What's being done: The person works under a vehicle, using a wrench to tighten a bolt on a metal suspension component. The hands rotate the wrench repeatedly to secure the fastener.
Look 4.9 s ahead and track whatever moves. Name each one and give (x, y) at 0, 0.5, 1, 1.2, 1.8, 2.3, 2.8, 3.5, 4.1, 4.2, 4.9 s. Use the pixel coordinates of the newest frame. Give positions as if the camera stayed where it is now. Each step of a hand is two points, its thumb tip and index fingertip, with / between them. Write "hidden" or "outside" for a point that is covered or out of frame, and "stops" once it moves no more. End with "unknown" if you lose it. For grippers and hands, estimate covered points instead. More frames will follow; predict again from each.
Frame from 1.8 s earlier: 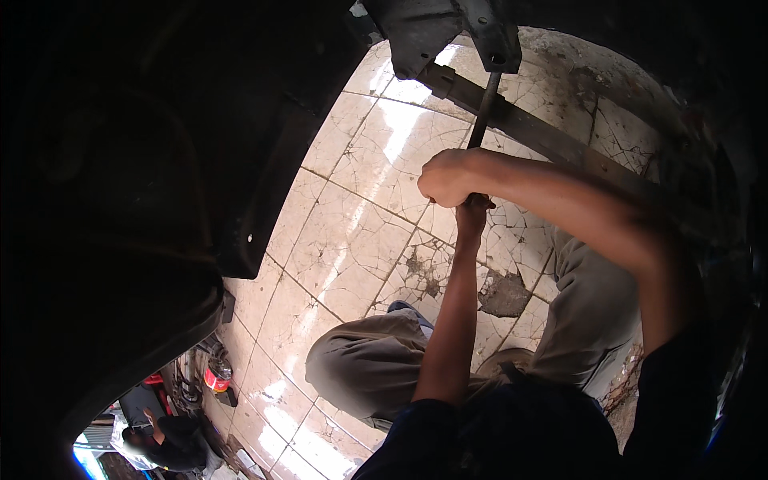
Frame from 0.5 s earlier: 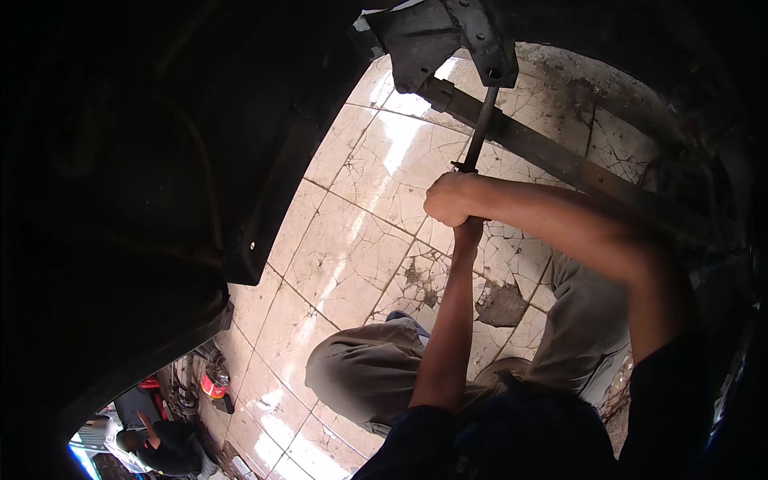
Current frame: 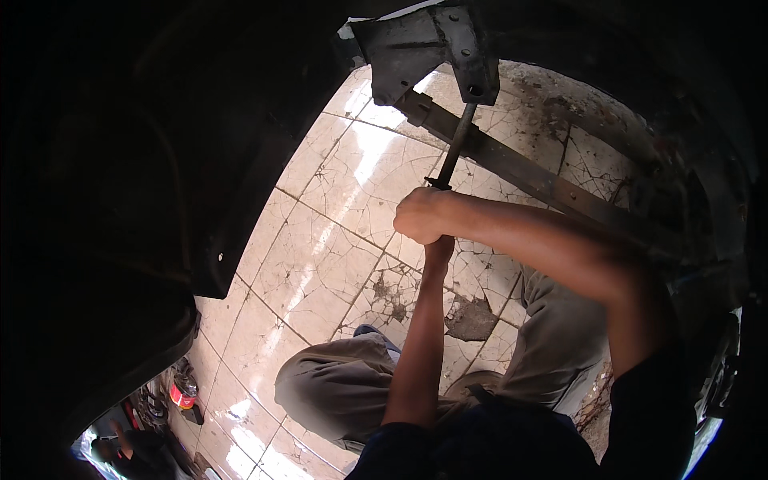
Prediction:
left hand: (451, 217)/(440, 205) (451, 219)/(440, 206) (445, 224)/(434, 211) (451, 216)/(436, 201) (441, 226)/(430, 210) (448, 217)/(437, 208) (446, 218)/(443, 213) (452, 215)/(446, 206) (452, 214)/(441, 204) (450, 216)/(439, 205) (446, 222)/(449, 220)

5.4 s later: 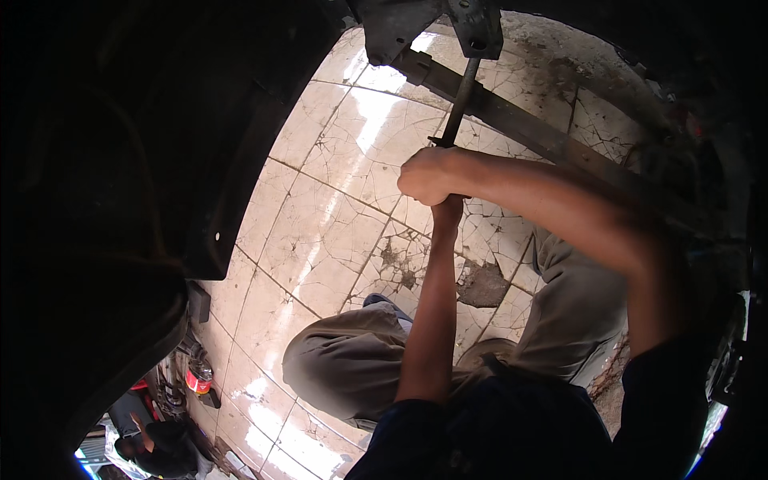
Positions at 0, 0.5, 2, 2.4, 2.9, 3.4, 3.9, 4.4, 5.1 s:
reddish-brown sandpaper piece: (408, 194) (427, 186) (413, 198) (412, 186) (412, 192) (409, 192) (406, 191) (411, 194) hidden

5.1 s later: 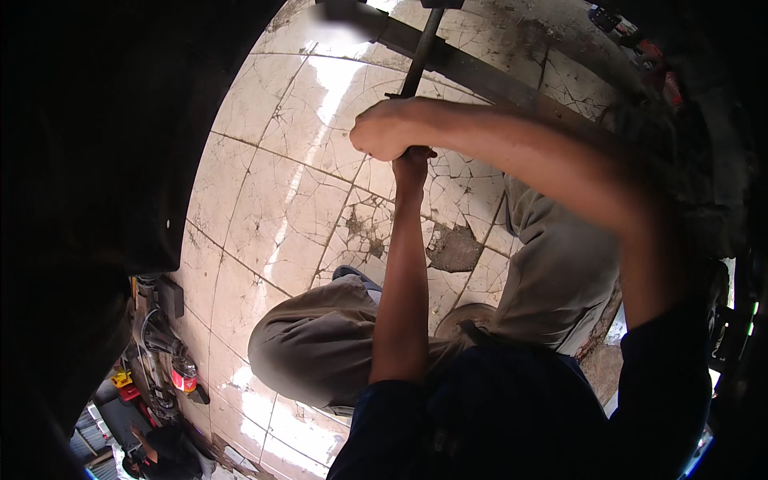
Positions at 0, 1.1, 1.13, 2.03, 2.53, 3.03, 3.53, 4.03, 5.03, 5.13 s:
reddish-brown sandpaper piece: hidden (368, 143) (368, 143) (364, 145) (375, 156) (386, 159) (387, 154) (388, 154) (389, 159) (398, 156)
left hand: (421, 134)/(425, 135) (418, 149)/(425, 149) (418, 151)/(424, 150) (424, 137)/(429, 144) (421, 135)/(430, 139) (421, 137)/(424, 140) (424, 142)/(420, 136) (426, 142)/(427, 143) (426, 139)/(422, 134) (433, 130)/(425, 125)
right hand: (384, 147)/(383, 149) (390, 133)/(375, 138) (392, 133)/(376, 138) (394, 127)/(379, 131) (392, 137)/(391, 137) (399, 139)/(397, 139) (397, 140)/(395, 135) (395, 137)/(394, 140) (392, 144)/(393, 144) (400, 140)/(401, 138)

